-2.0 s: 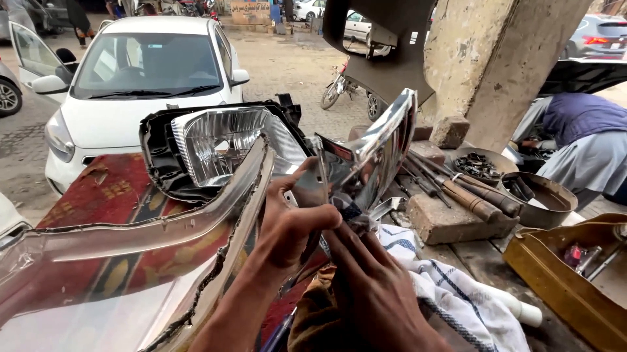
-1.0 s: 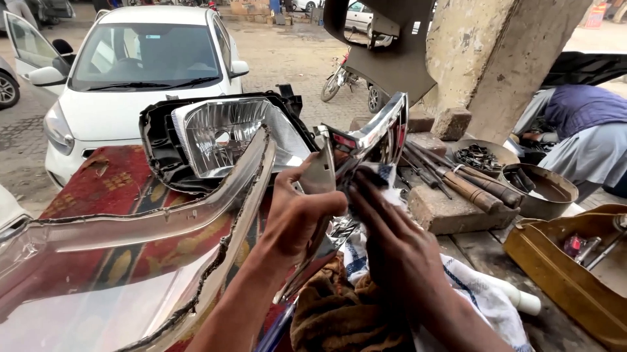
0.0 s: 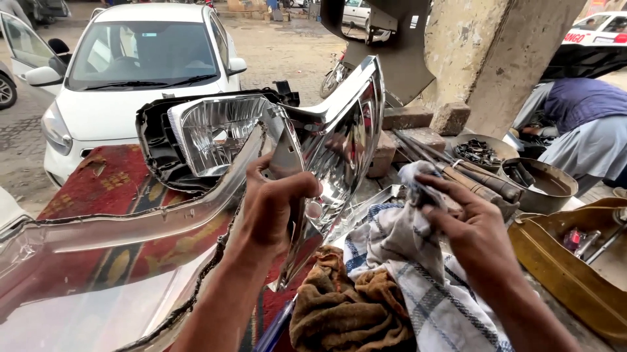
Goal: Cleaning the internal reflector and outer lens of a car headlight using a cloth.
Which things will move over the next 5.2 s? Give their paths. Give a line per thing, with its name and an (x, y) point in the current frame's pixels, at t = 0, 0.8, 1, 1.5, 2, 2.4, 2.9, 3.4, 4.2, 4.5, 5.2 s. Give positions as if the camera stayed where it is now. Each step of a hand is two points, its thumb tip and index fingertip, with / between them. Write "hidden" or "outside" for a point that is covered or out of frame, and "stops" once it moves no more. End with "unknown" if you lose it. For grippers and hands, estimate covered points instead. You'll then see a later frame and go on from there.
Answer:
chrome headlight reflector: (331, 161) (344, 164) (341, 159) (345, 156) (351, 161) (342, 158) (344, 155) (337, 164) (351, 161) (337, 154) (353, 168)
white cloth with blue checks: (416, 262) (428, 257) (423, 258) (440, 265) (438, 275) (442, 277) (437, 275) (458, 284) (400, 249) (410, 260) (455, 285)
left hand: (316, 194)/(286, 159) (322, 198)/(296, 162) (320, 196)/(292, 160) (324, 199)/(296, 167) (329, 206)/(320, 143) (318, 199)/(287, 162) (324, 202)/(304, 150) (323, 202)/(305, 146) (334, 202)/(298, 155) (314, 195)/(284, 162) (332, 210)/(320, 156)
right hand: (427, 214)/(418, 178) (422, 208)/(416, 201) (451, 189)/(436, 190) (344, 277)/(337, 221) (322, 282)/(315, 227) (320, 280)/(322, 219) (333, 259)/(338, 199) (361, 241)/(361, 213) (403, 229)/(403, 211) (418, 208)/(417, 188) (337, 255)/(324, 230)

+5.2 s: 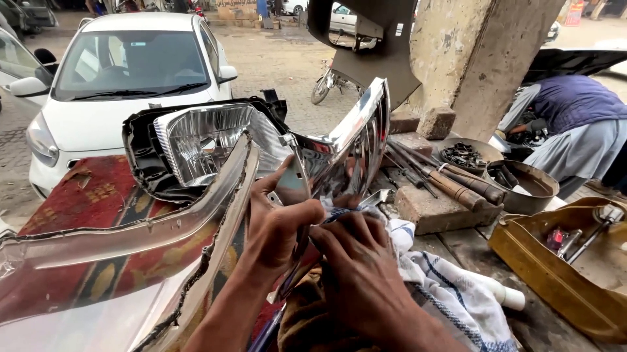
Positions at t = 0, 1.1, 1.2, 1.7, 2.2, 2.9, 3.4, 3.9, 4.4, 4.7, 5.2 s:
chrome headlight reflector: (338, 174) (320, 167) (325, 172) (328, 174) (299, 163) (316, 161) (323, 168) (325, 178) (340, 158) (298, 168) (291, 173)
white cloth with blue checks: (441, 288) (431, 283) (429, 283) (434, 289) (428, 285) (433, 285) (437, 289) (427, 305) (389, 245) (431, 274) (431, 285)
left hand: (318, 217)/(306, 163) (305, 207)/(273, 174) (305, 213)/(276, 174) (305, 211)/(275, 184) (288, 178)/(284, 166) (304, 206)/(276, 177) (309, 207)/(279, 176) (310, 212)/(285, 183) (333, 209)/(290, 175) (286, 174)/(284, 168) (266, 174)/(250, 164)
right hand: (325, 262)/(310, 237) (324, 280)/(299, 203) (313, 297)/(301, 221) (321, 280)/(304, 227) (308, 288)/(310, 239) (295, 267)/(289, 216) (305, 315)/(315, 219) (339, 265)/(326, 236) (392, 225)/(386, 209) (338, 251)/(350, 200) (329, 262)/(340, 196)

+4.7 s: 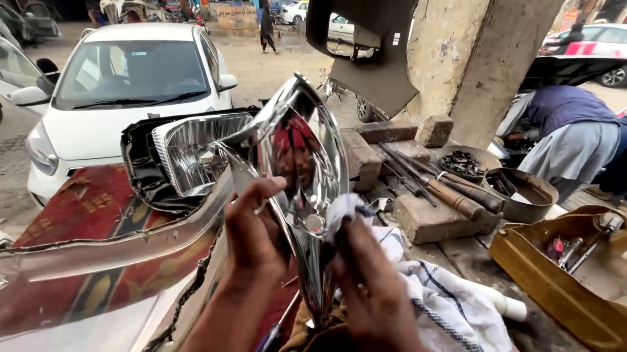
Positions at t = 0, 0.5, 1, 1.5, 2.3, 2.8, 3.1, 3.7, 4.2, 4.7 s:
chrome headlight reflector: (297, 181) (289, 186) (295, 178) (306, 180) (330, 201) (280, 160) (278, 161) (308, 168) (329, 204) (336, 219)
white cloth with blue checks: (431, 288) (431, 301) (442, 311) (445, 316) (409, 310) (418, 299) (405, 292) (423, 292) (408, 299) (407, 294)
left hand: (284, 187)/(283, 181) (265, 188)/(249, 177) (283, 196)/(269, 199) (302, 199)/(275, 186) (325, 212)/(308, 202) (264, 191)/(250, 195) (256, 185)/(240, 176) (281, 202)/(268, 182) (320, 209)/(297, 184) (343, 225)/(314, 196)
right hand: (337, 265)/(349, 212) (328, 277)/(339, 209) (335, 249)/(330, 247) (339, 239)/(338, 225) (377, 166)/(379, 153) (317, 299)/(311, 280) outside (419, 217)/(417, 213) (382, 159)/(388, 153) (397, 147)/(394, 140)

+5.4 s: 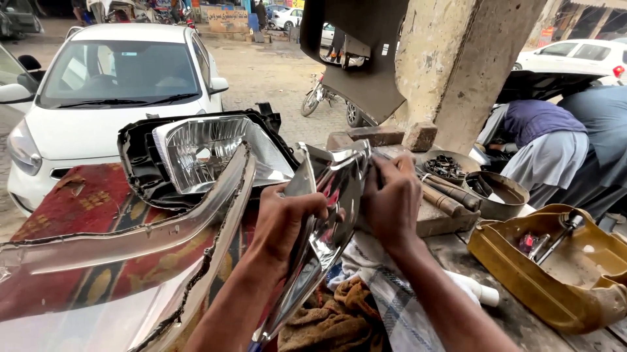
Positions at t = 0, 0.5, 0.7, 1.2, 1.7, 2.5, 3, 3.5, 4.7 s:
chrome headlight reflector: (328, 220) (310, 208) (305, 204) (303, 199) (308, 196) (324, 203) (333, 217) (336, 216) (292, 179)
white cloth with blue checks: (392, 284) (425, 289) (424, 287) (386, 285) (429, 302) (404, 296) (398, 279) (400, 277) (407, 259)
left hand: (331, 218)/(320, 209) (301, 201)/(287, 158) (294, 195)/(297, 169) (281, 186)/(287, 183) (283, 195)/(278, 190) (309, 205)/(304, 196) (320, 221)/(311, 206) (327, 224)/(311, 205) (268, 185)/(258, 177)
right hand: (370, 167)/(369, 161) (335, 234)/(332, 226) (324, 256)/(320, 242) (366, 213)/(375, 194) (345, 230)/(346, 221) (363, 201)/(360, 195) (386, 161)/(389, 155) (385, 172)/(386, 166) (435, 195)/(423, 193)

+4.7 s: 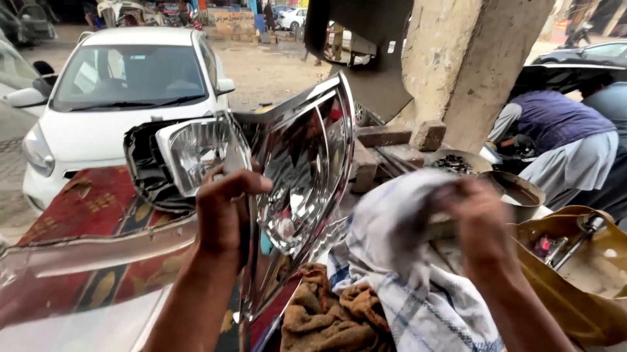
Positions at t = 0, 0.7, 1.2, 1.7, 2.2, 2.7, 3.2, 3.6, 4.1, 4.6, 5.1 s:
chrome headlight reflector: (294, 181) (300, 177) (305, 188) (315, 190) (312, 186) (309, 192) (314, 191) (305, 189) (313, 189) (317, 193) (320, 195)
white cloth with blue checks: (416, 264) (413, 277) (410, 281) (416, 291) (412, 269) (413, 275) (413, 279) (409, 287) (392, 275) (414, 286) (420, 284)
left hand: (269, 187)/(258, 179) (267, 186)/(265, 172) (279, 191)/(271, 167) (294, 199)/(284, 172) (284, 191)/(275, 175) (285, 194)/(286, 185) (286, 193)/(287, 187) (283, 193)/(275, 183) (308, 195)/(267, 171) (308, 210)/(290, 178) (309, 211)/(289, 184)
right hand: (447, 196)/(434, 194) (446, 194)/(422, 193) (407, 201)/(399, 232) (364, 246)/(394, 278) (416, 194)/(400, 210) (413, 194)/(439, 153) (416, 202)/(405, 207) (414, 261)/(418, 266) (384, 206)/(368, 211) (298, 296)/(300, 240) (313, 285)/(316, 249)

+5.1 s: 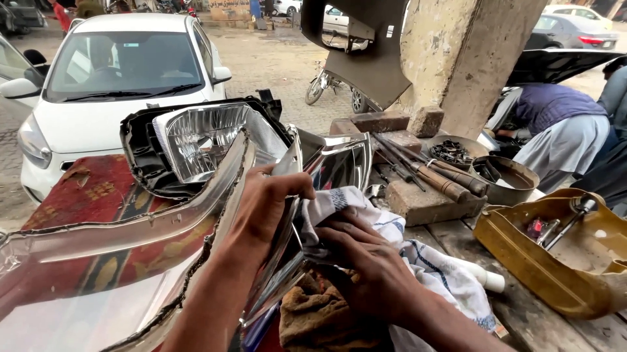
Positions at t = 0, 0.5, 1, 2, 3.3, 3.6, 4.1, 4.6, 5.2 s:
chrome headlight reflector: (318, 181) (310, 224) (317, 208) (342, 174) (282, 163) (278, 174) (284, 182) (275, 179) (270, 180)
white cloth with blue checks: (416, 264) (410, 291) (427, 273) (434, 282) (427, 279) (407, 277) (411, 284) (415, 288) (432, 294)
left hand: (308, 195)/(287, 171) (317, 177)/(325, 188) (318, 180)/(332, 167) (315, 175)/(349, 150) (196, 138)/(245, 143) (166, 124)/(220, 126) (174, 120)/(217, 126) (161, 124)/(204, 116) (155, 126)/(190, 117)
right hand: (313, 267)/(315, 232) (337, 253)/(327, 208) (306, 269)/(307, 206) (312, 227)/(329, 189) (287, 240)/(293, 184) (388, 202)/(377, 223) (359, 174)/(352, 172) (351, 201)/(352, 182) (360, 230)/(355, 215)

